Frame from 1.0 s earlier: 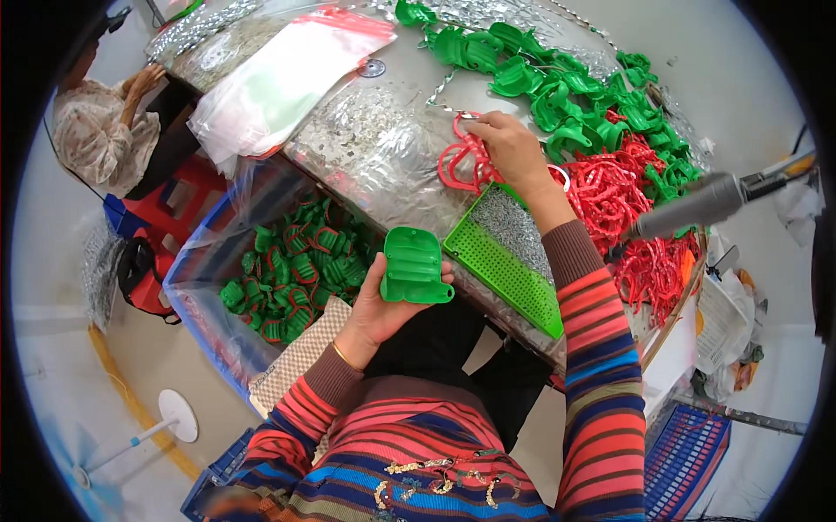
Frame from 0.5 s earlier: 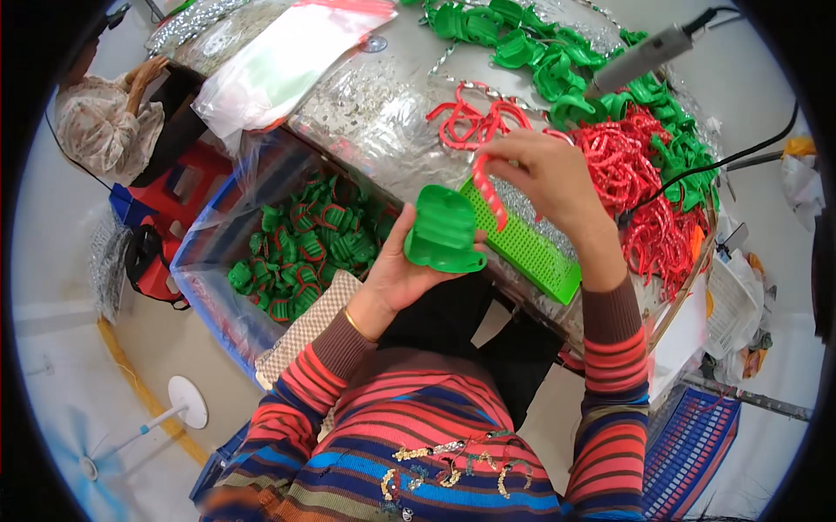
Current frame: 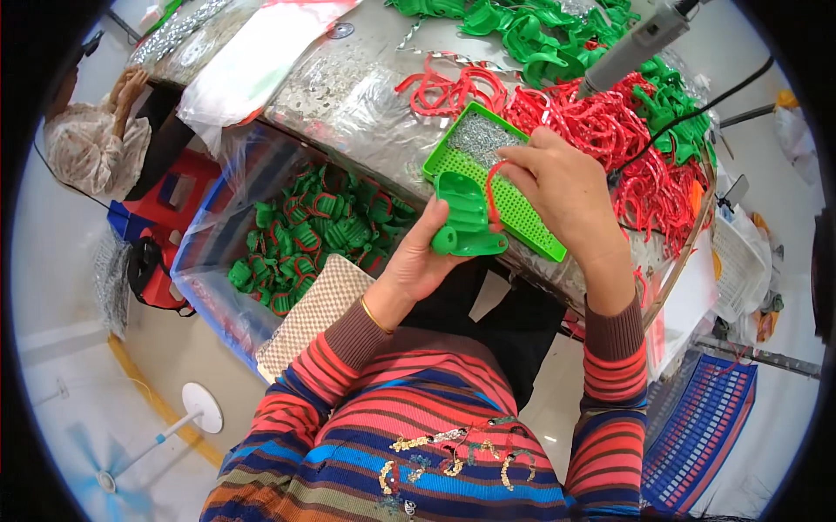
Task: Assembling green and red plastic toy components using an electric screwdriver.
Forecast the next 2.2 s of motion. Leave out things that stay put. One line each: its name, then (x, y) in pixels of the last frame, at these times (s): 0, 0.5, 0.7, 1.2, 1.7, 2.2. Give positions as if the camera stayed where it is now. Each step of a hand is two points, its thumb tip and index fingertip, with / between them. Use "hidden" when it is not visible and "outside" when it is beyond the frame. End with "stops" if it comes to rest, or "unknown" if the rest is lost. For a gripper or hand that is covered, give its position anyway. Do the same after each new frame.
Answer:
green plastic toy jaw shell: (465, 217) (486, 225) (493, 228) (499, 241) (499, 236) (504, 243)
red U-shaped strip with white teeth: (492, 193) (488, 205) (490, 212) (501, 234) (515, 232) (515, 237)
left hand: (439, 198)/(477, 191) (454, 197)/(502, 194) (459, 202)/(501, 198) (481, 228)/(506, 213) (484, 237)/(498, 201) (499, 253)/(502, 203)
right hand: (503, 174)/(504, 160) (518, 183)/(509, 175) (516, 207)/(521, 197) (520, 217)/(523, 214) (530, 221)/(529, 217) (531, 225)/(530, 222)

